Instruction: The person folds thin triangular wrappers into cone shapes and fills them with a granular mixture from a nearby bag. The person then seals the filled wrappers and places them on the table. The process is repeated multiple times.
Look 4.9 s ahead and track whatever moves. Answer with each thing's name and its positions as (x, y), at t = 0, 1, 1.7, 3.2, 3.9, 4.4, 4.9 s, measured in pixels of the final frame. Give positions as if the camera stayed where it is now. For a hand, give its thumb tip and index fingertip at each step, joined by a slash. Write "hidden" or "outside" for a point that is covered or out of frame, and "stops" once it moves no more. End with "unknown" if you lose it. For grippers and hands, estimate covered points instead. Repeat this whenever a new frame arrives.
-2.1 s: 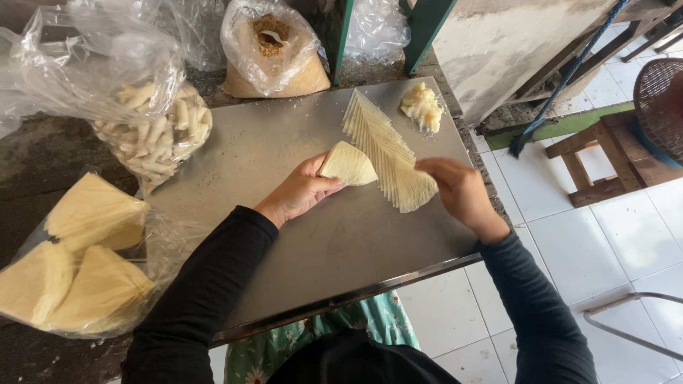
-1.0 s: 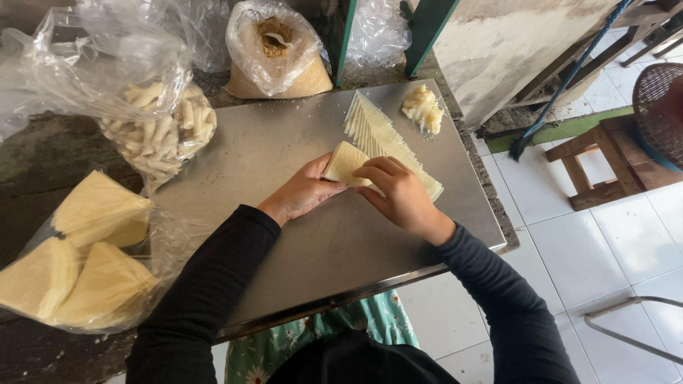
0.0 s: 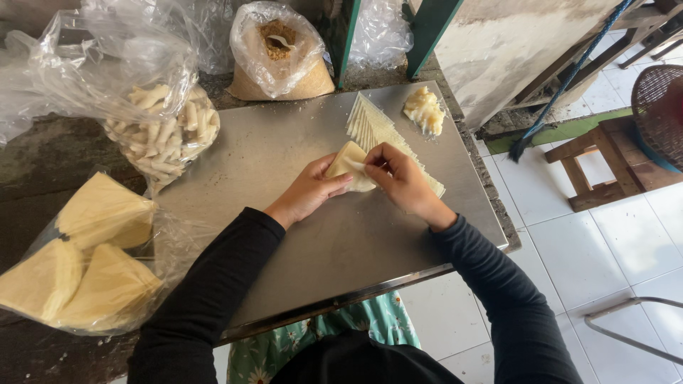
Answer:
stack of triangular wrappers: (348, 166) (351, 167) (351, 168) (352, 168) (352, 168) (351, 167) (362, 175)
thin triangular wrapper: (359, 167) (417, 189) (420, 188) (467, 161) (424, 187) (424, 187) (437, 193)
left hand: (350, 176)/(358, 158) (338, 161)/(350, 153) (340, 163)/(352, 155) (342, 164)/(353, 155) (341, 165)/(352, 155) (341, 165)/(352, 155) (353, 197)/(360, 153)
right hand: (365, 168)/(366, 163) (437, 191)/(419, 175) (428, 209)/(416, 192) (478, 157)/(468, 149) (429, 208)/(416, 193) (428, 211)/(413, 196) (393, 206)/(395, 187)

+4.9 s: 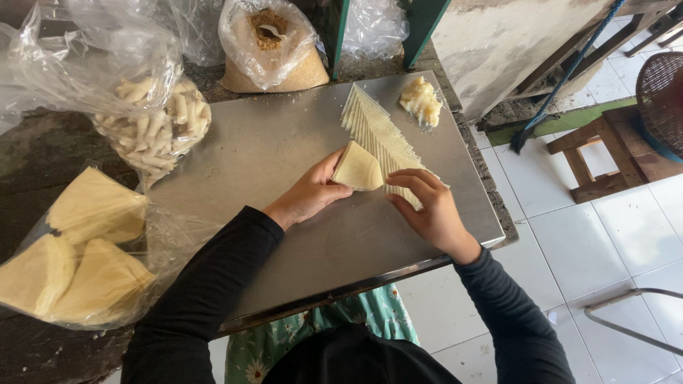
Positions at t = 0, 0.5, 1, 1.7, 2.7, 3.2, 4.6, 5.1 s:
thin triangular wrapper: hidden hidden (365, 171) (415, 188) (419, 184) (433, 191) hidden hidden
left hand: (348, 191)/(355, 147) (353, 191)/(358, 147) (357, 180)/(360, 151) (338, 162)/(349, 150) (347, 186)/(353, 148) (356, 192)/(358, 149) (343, 171)/(352, 149) (344, 171)/(352, 149)
right hand: (388, 199)/(389, 181) (366, 189)/(364, 180) (355, 197)/(363, 178) (427, 188)/(414, 178) (404, 208)/(406, 190) (359, 191)/(359, 180) (436, 200)/(427, 196) (439, 208)/(432, 205)

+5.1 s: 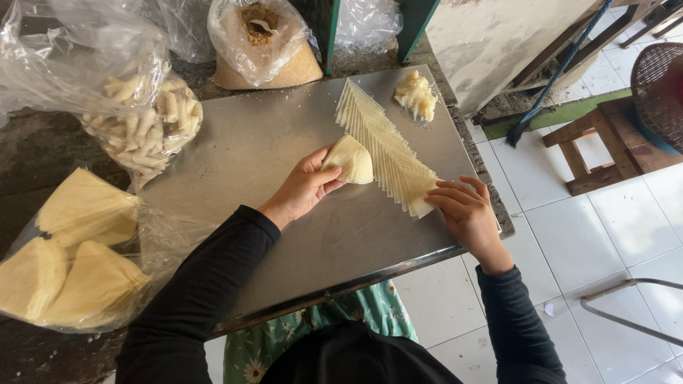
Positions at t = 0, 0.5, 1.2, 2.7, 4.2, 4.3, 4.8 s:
stack of triangular wrappers: (350, 161) (338, 150) (306, 127) (291, 123) (291, 130) stops
thin triangular wrapper: (424, 192) (431, 177) stops
thin triangular wrapper: hidden hidden (214, 65) outside stops
left hand: (340, 167)/(348, 145) (327, 176)/(336, 132) (311, 147)/(308, 115) (261, 127)/(280, 115) (289, 140)/(295, 122) (289, 140)/(296, 123) (282, 133)/(295, 123)
right hand: (436, 203)/(429, 201) (445, 190)/(420, 181) (321, 135)/(320, 132) (302, 137)/(306, 118) (304, 135)/(301, 130) (300, 136)/(298, 130) (300, 132)/(299, 124)

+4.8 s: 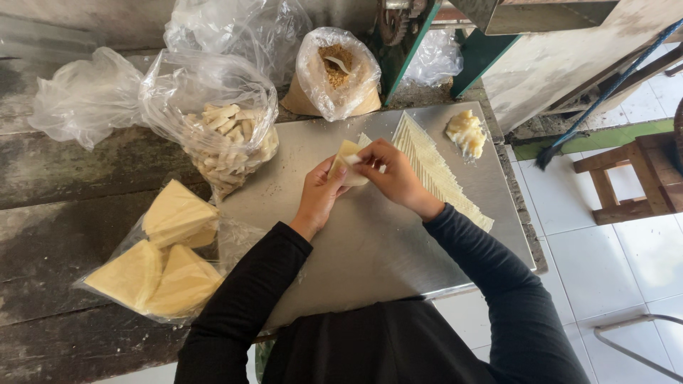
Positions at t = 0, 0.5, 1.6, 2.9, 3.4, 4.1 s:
stack of triangular wrappers: (344, 160) (322, 153) (331, 156) (319, 153) (321, 152) (347, 158)
thin triangular wrapper: (351, 156) (374, 152) (367, 159) (367, 159) hidden hidden
thin triangular wrapper: hidden hidden hidden (385, 135) (367, 160) (367, 145)
left hand: (342, 166)/(351, 154) (312, 157)/(314, 143) (319, 158)/(324, 142) (315, 159)/(311, 144) (324, 166)/(314, 143) (353, 175)/(348, 150)
right hand: (358, 166)/(358, 159) (374, 153)/(371, 149) (356, 177)/(363, 166) (385, 143)/(383, 138) (372, 177)/(367, 172) (357, 180)/(356, 167)

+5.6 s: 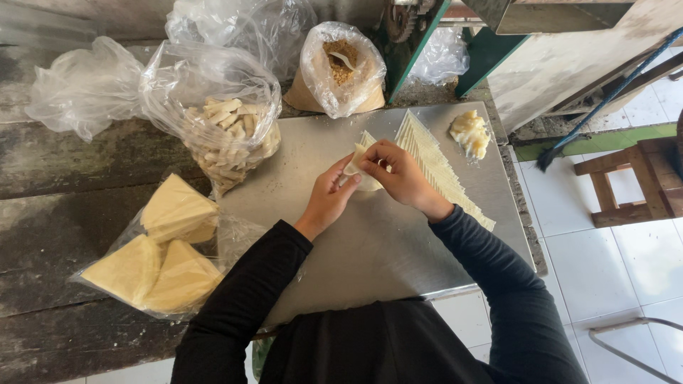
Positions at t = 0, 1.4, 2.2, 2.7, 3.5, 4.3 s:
stack of triangular wrappers: (354, 163) (324, 149) (327, 150) (330, 151) (349, 161) (336, 156)
thin triangular wrapper: (361, 157) (389, 136) (372, 161) (372, 162) hidden hidden
thin triangular wrapper: hidden hidden hidden hidden (357, 161) (374, 169)
left hand: (359, 177)/(357, 152) (310, 155)/(312, 136) (313, 155)/(316, 137) (315, 155)/(318, 137) (351, 174)/(350, 155) (324, 156)/(326, 146)
right hand: (365, 165)/(364, 165) (392, 137)/(393, 133) (374, 179)/(369, 175) (374, 180)/(369, 175) (356, 183)/(360, 164) (382, 174)/(376, 169)

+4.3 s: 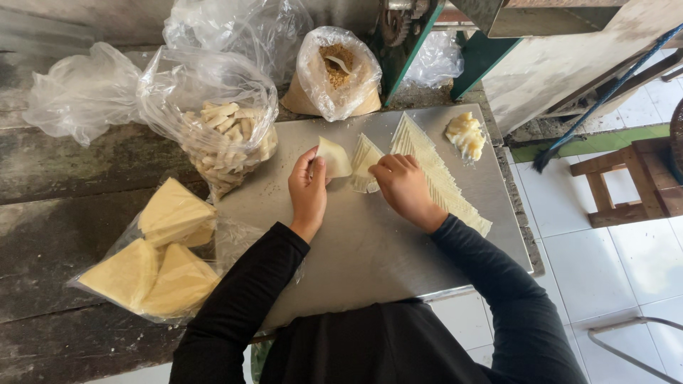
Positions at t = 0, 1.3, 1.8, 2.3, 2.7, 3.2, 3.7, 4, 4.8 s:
stack of triangular wrappers: (333, 159) (339, 159) (356, 160) (335, 160) (325, 158) (327, 159) (329, 160) (337, 160) hidden
thin triangular wrapper: hidden hidden (361, 161) (392, 147) (371, 175) (373, 181) (373, 184) (379, 191) (379, 191)
left hand: (321, 159)/(323, 149) (327, 161)/(329, 147) (355, 177)/(353, 154) (333, 170)/(326, 147) (320, 160)/(313, 149) (323, 162)/(316, 150) (325, 163)/(319, 150) (336, 165)/(332, 152) (368, 177)/(363, 179)
right hand: (379, 176)/(372, 171) (363, 197)/(369, 177) (366, 175)/(363, 171) (395, 143)/(390, 138) (384, 189)/(373, 183) (387, 203)/(373, 196) (385, 206)/(373, 200) (377, 198)/(377, 177) (390, 161)/(386, 159)

